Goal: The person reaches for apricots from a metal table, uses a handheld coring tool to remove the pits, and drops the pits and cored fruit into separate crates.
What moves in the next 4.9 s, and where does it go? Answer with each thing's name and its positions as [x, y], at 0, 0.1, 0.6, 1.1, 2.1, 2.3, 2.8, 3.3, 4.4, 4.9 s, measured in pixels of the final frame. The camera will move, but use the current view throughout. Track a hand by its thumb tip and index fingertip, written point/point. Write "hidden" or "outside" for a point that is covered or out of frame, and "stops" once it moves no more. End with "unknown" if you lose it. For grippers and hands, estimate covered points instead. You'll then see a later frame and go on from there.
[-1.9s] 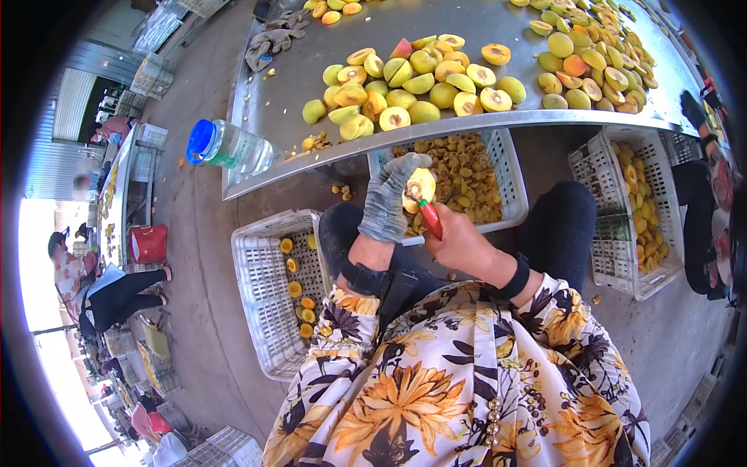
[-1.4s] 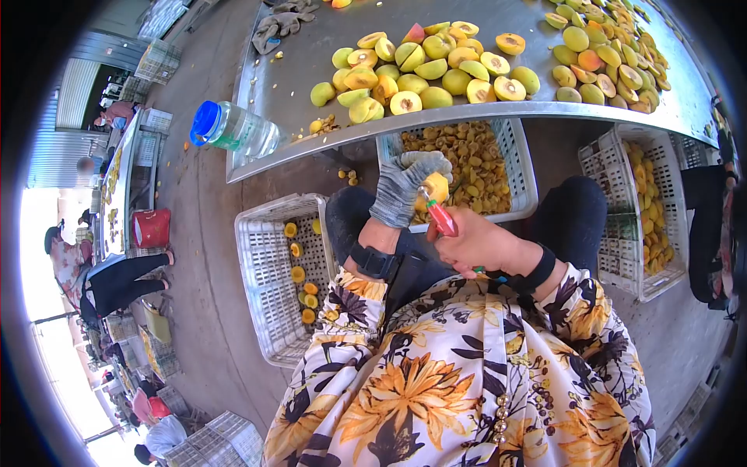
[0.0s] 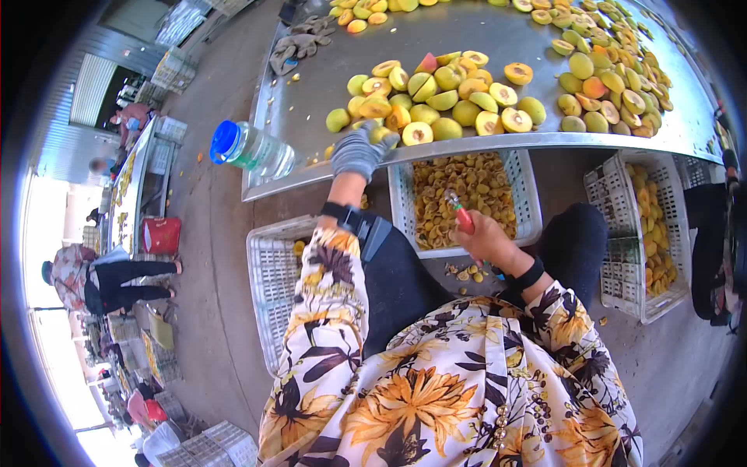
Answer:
red-handled coring tool: [462, 217] [468, 221] [432, 208] [454, 225] [448, 225] [448, 232] [447, 236] [462, 192] [450, 172] [454, 214]
yellow-green apricot half: [381, 137] [385, 131] [410, 182] [446, 195] [443, 198] [439, 208] [444, 210] [348, 197] hidden hidden
yellow-green apricot half: hidden hidden [388, 139] [388, 139] [388, 139] [388, 139] [388, 139] [388, 139] [423, 182] [438, 191]
left hand: [390, 140]/[362, 121] [399, 135]/[375, 115] [385, 161]/[404, 157] [432, 170]/[442, 165] [437, 172]/[442, 168] [433, 173]/[440, 175] [438, 172]/[450, 189] [321, 178]/[341, 176] [408, 165]/[422, 162] [418, 170]/[427, 164]
right hand: [455, 231]/[465, 226] [461, 234]/[470, 228] [431, 220]/[439, 208] [454, 237]/[460, 224] [451, 239]/[450, 228] [450, 255]/[448, 252] [447, 270]/[440, 263] [450, 224]/[443, 217] [431, 185]/[431, 181] [451, 226]/[462, 215]

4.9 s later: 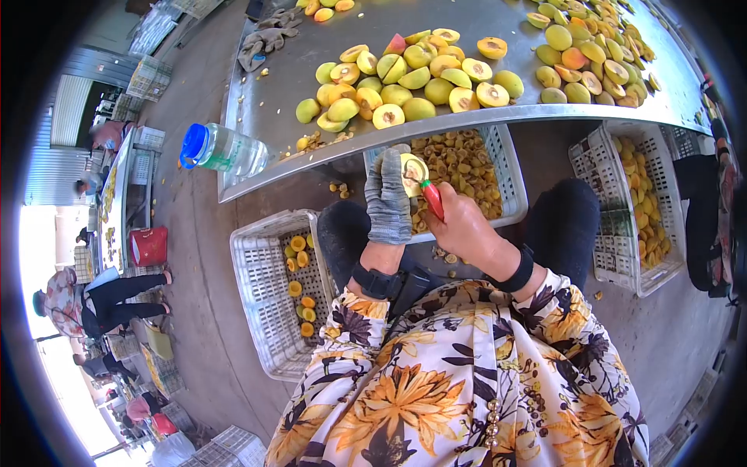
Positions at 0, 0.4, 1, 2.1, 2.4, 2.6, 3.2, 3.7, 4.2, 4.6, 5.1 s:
red-handled coring tool: [431, 196] [438, 201] [432, 212] [415, 224] [415, 227] [414, 228] [435, 194] [460, 195] [453, 150] [440, 179] [437, 209]
yellow-green apricot half: [412, 174] [423, 173] [424, 179] [404, 199] [407, 198] [404, 199] hidden hidden hidden hidden hidden
yellow apricot half: [388, 117] [388, 117] [388, 117] [388, 117] [388, 117] [388, 117] [388, 117] [389, 115] [429, 147] [392, 180] [421, 180]
left hand: [388, 153]/[398, 147] [404, 155]/[408, 141] [406, 151]/[422, 149] [402, 160]/[416, 179] [394, 158]/[414, 176] [389, 155]/[417, 177] [273, 202]/[262, 201] [386, 108]/[370, 93] [401, 147]/[394, 134] [366, 149]/[397, 155] [388, 152]/[417, 146]
right hand: [428, 209]/[439, 196] [436, 213]/[446, 205] [430, 222]/[441, 211] [419, 253]/[413, 250] [418, 255]/[412, 248] [411, 259]/[404, 251] [431, 211]/[438, 202] [449, 207]/[450, 191] [425, 161]/[422, 144] [428, 194]/[442, 173] [437, 218]/[444, 209]

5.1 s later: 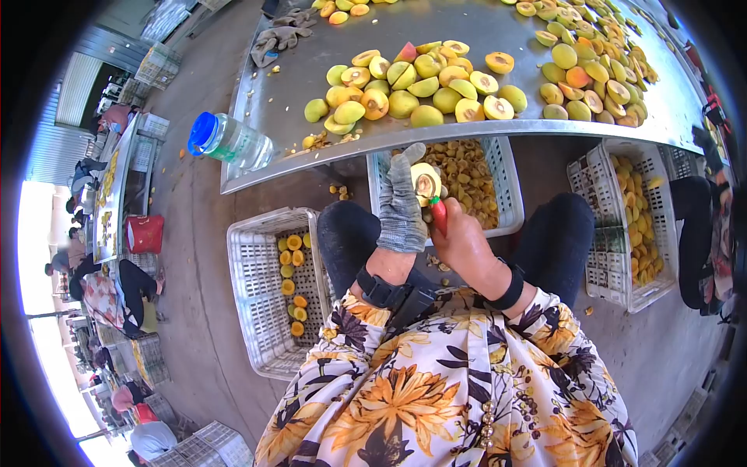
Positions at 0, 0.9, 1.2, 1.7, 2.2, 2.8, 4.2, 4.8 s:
red-handled coring tool: [438, 212] [435, 201] [441, 205] [437, 216] [428, 229] [424, 220] [436, 153] [425, 205]
yellow apricot half: [425, 183] [407, 175] [429, 178] [423, 189] [423, 198] [404, 185] hidden hidden
yellow-green apricot half: [349, 112] [349, 112] [349, 112] [349, 112] [349, 112] [349, 112] [396, 159] [406, 177]
left hand: [395, 154]/[422, 151] [376, 150]/[402, 152] [409, 154]/[423, 152] [422, 152]/[433, 160] [415, 153]/[416, 154] [371, 146]/[402, 156] [387, 159]/[390, 124] [380, 151]/[396, 147]
right hand: [436, 222]/[444, 213] [424, 211]/[438, 200] [435, 217]/[444, 210] [436, 233]/[438, 224] [425, 256]/[419, 250] [420, 247]/[412, 241] [412, 168]/[414, 152] [413, 220]/[428, 205]

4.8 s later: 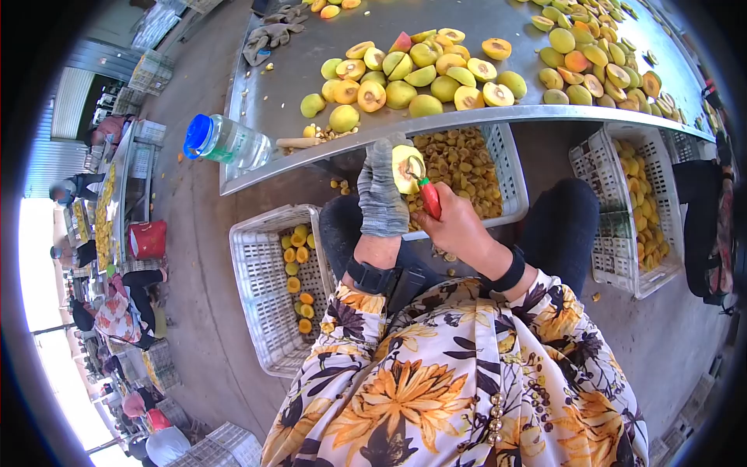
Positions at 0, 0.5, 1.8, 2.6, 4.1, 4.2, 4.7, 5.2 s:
red-handled coring tool: [428, 196] [426, 214] [413, 223] [460, 188] [431, 207] [433, 211] [433, 193] [388, 202]
yellow-green apricot half: [407, 168] [414, 187] [407, 191] [325, 204] hidden hidden hidden hidden
yellow-green apricot half: [343, 118] [343, 118] [343, 118] [343, 118] [417, 179] [419, 185] [400, 179] [339, 197]
left hand: [379, 143]/[396, 138] [404, 151]/[422, 153] [399, 159]/[407, 165] [321, 185]/[318, 177] [405, 143]/[416, 144] [415, 149]/[425, 154] [367, 142]/[391, 149] [294, 167]/[341, 168]
right hand: [417, 212]/[431, 196] [426, 226]/[430, 215] [409, 251]/[402, 245] [447, 204]/[452, 198] [433, 217]/[435, 207] [437, 225]/[436, 219] [437, 215]/[427, 214] [385, 212]/[392, 193]

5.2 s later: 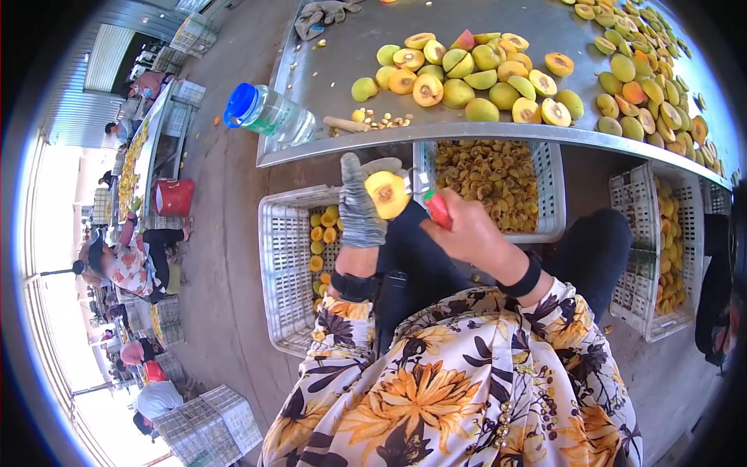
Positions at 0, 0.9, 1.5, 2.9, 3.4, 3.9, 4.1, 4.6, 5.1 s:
red-handled coring tool: [435, 207] [484, 187] [494, 211] [509, 168] [493, 207] [489, 221] [488, 216] [483, 222] [497, 215]
yellow-green apricot half: [386, 194] [461, 150] hidden hidden hidden hidden hidden hidden hidden
green apricot half: [364, 89] [364, 89] [364, 89] [474, 173] [472, 174] [480, 190] [477, 188] [477, 193] [360, 187]
left hand: [342, 154]/[391, 162] [453, 122]/[464, 137] [330, 150]/[314, 141] [447, 137]/[467, 141] [451, 143]/[468, 137] [475, 151]/[486, 155] [477, 153]/[485, 154] [477, 159]/[484, 161] [342, 152]/[359, 155]
right hand: [431, 216]/[441, 198] [485, 206]/[475, 201] [487, 220]/[496, 206] [493, 177]/[510, 168] [488, 217]/[502, 208] [490, 234]/[495, 218] [488, 230]/[490, 216] [479, 255]/[469, 247] [494, 228]/[507, 217]

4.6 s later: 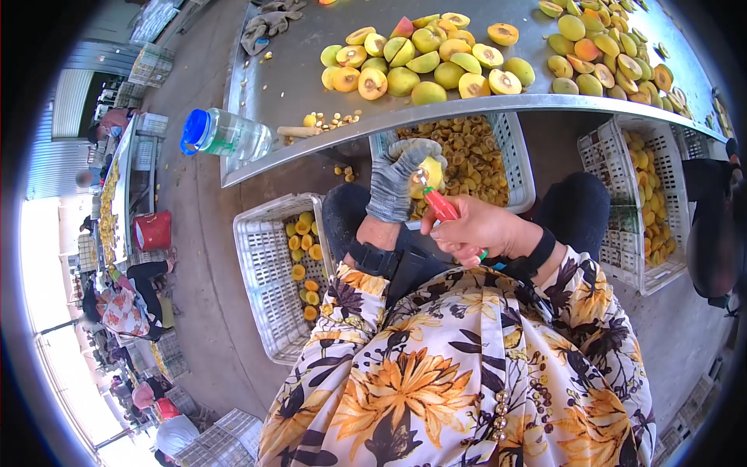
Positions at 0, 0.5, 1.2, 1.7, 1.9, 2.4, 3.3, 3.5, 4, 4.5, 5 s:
red-handled coring tool: [438, 203] [459, 194] [476, 169] [457, 147] [450, 159] [445, 199] [445, 201] [446, 203] [438, 204] [435, 194] [434, 186]
green apricot half: [428, 175] [316, 190] hidden hidden hidden hidden hidden hidden hidden hidden hidden
orange apricot half: [372, 83] [372, 83] [378, 80] [425, 161] [414, 163] [436, 165] [440, 170] [434, 175] [429, 174] [428, 159] [425, 150]
left hand: [421, 142]/[431, 142] [291, 159]/[309, 159] [395, 88]/[377, 67] [407, 142]/[411, 125] [388, 138]/[410, 142] [421, 140]/[427, 134] [428, 133]/[441, 138] [426, 140]/[440, 143] [423, 134]/[431, 140] [414, 123]/[409, 120] [406, 110]/[419, 117]
right hand: [438, 236]/[428, 230] [458, 207]/[471, 194] [461, 185]/[472, 166] [437, 157]/[440, 156] [435, 170]/[453, 156] [445, 210]/[451, 200] [447, 212]/[450, 198] [447, 214]/[447, 202] [440, 233]/[433, 230] [432, 217]/[424, 213] [430, 213]/[423, 210]

